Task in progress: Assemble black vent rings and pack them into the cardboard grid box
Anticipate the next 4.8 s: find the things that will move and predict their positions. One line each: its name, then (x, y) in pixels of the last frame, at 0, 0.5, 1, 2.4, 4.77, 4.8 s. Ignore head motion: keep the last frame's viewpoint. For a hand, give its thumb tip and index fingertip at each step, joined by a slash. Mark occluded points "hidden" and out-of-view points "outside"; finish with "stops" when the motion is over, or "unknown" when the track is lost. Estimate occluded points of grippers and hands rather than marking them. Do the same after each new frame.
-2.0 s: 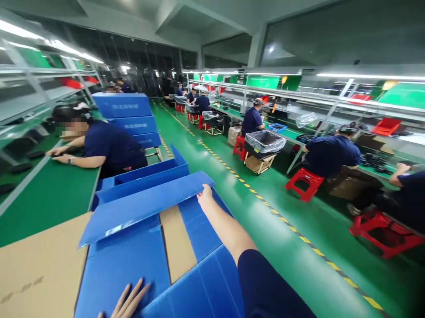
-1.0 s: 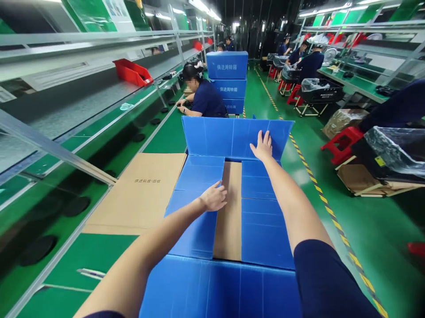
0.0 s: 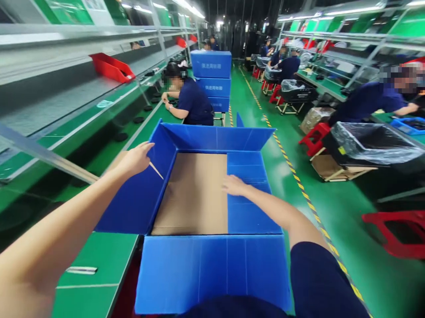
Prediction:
blue corrugated plastic box: (209, 203) (208, 204) (210, 202) (217, 207) (218, 212) (216, 212)
right hand: (224, 187)/(222, 181) (244, 173)/(243, 171) (283, 164)/(278, 158) (226, 238)/(225, 229) unknown

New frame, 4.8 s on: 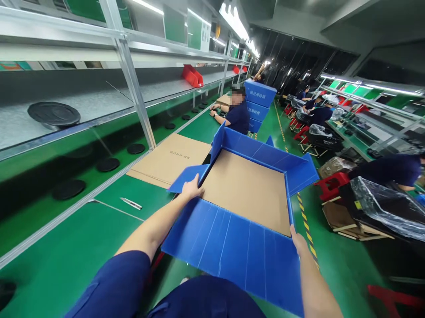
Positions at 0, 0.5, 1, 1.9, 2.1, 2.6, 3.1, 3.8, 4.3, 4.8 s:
blue corrugated plastic box: (244, 199) (246, 195) (243, 190) (246, 205) (260, 226) (244, 207) (244, 197) (249, 194) (244, 194) (248, 200)
flat cardboard sheet: (247, 187) (247, 187) (247, 187) (248, 182) (202, 160) (149, 141) (159, 151) (168, 162) stops
left hand: (203, 188)/(199, 175) (213, 197)/(217, 188) (205, 183)/(198, 172) (223, 172)/(224, 169) (149, 158)/(153, 148) (142, 187)/(140, 179) unknown

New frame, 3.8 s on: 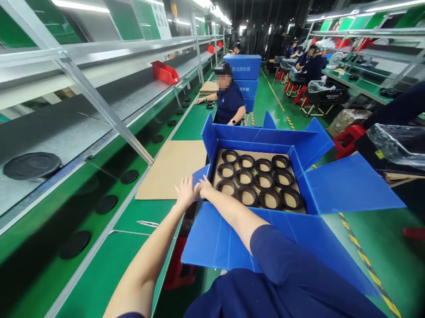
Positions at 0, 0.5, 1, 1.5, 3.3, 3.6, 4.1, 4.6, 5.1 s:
blue corrugated plastic box: (259, 185) (250, 187) (259, 192) (259, 192) (224, 181) stops
bunch of black vent rings: (237, 186) (237, 186) (237, 186) (237, 186) (127, 308) (127, 313) outside outside outside
bunch of black vent rings: (278, 189) (278, 189) (278, 189) (278, 189) (147, 246) (123, 251) (122, 262) (127, 262) (127, 262)
round black louvered vent cover: (75, 245) (75, 245) (75, 245) (75, 245) (75, 245) (75, 245) (75, 245) (75, 245) (34, 303)
left hand: (197, 185)/(193, 178) (215, 183)/(213, 172) (218, 233)/(223, 219) (228, 253)/(230, 244) (126, 312)/(118, 309) outside outside outside outside

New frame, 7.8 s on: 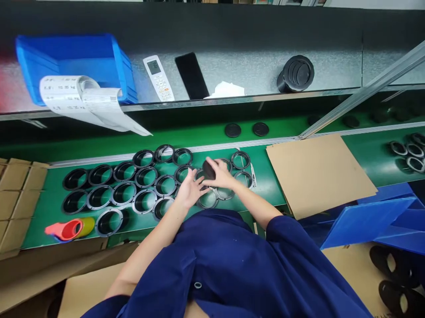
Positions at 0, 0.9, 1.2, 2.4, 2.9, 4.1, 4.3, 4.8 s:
round black louvered vent cover: (210, 170) (240, 156) stops
round black louvered vent cover: (232, 130) (232, 130) (227, 137) (195, 180) (202, 187) (220, 160) stops
round black louvered vent cover: (260, 129) (260, 129) (260, 129) (260, 129) (260, 129) (246, 123) (218, 127) (181, 182)
left hand: (190, 169)/(200, 169) (179, 186)/(185, 184) (182, 186)/(184, 182) (173, 171)/(197, 167) (190, 178)/(203, 177) (188, 188)/(191, 184) (191, 170)/(192, 166) (160, 178)/(177, 168)
right hand: (205, 184)/(210, 158) (233, 149)/(237, 142) unknown

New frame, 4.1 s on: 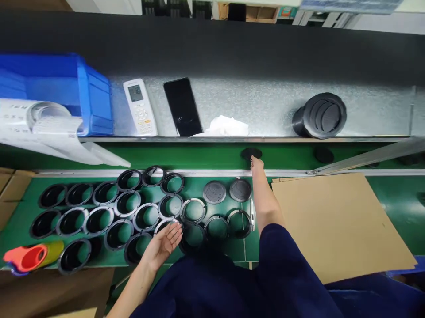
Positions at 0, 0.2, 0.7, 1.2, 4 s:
round black louvered vent cover: (214, 192) (214, 192) (214, 192) (214, 192) (114, 264)
round black louvered vent cover: (252, 155) (218, 160) (164, 229) (162, 248) outside
left hand: (172, 226)/(177, 219) (176, 210)/(180, 202) (130, 228)/(156, 214) (120, 249)/(158, 228) outside
right hand: (252, 151)/(253, 156) (217, 169)/(222, 175) (168, 235)/(165, 226) (170, 247)/(161, 241) (134, 271)/(107, 242)

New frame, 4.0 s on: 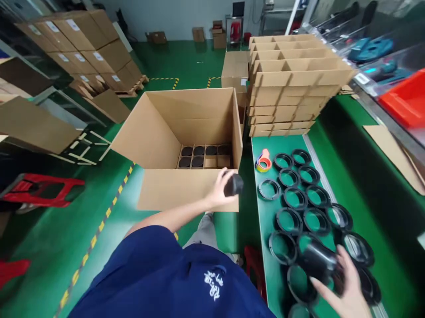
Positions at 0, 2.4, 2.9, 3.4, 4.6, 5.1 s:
round black louvered vent cover: hidden outside (296, 291) (228, 206) (183, 181) hidden
left hand: (235, 197)/(233, 171) (279, 230)/(283, 225) (291, 294)/(306, 294) (218, 214)/(238, 198) (185, 183)/(182, 174) unknown
right hand: (311, 278)/(334, 246) outside unknown

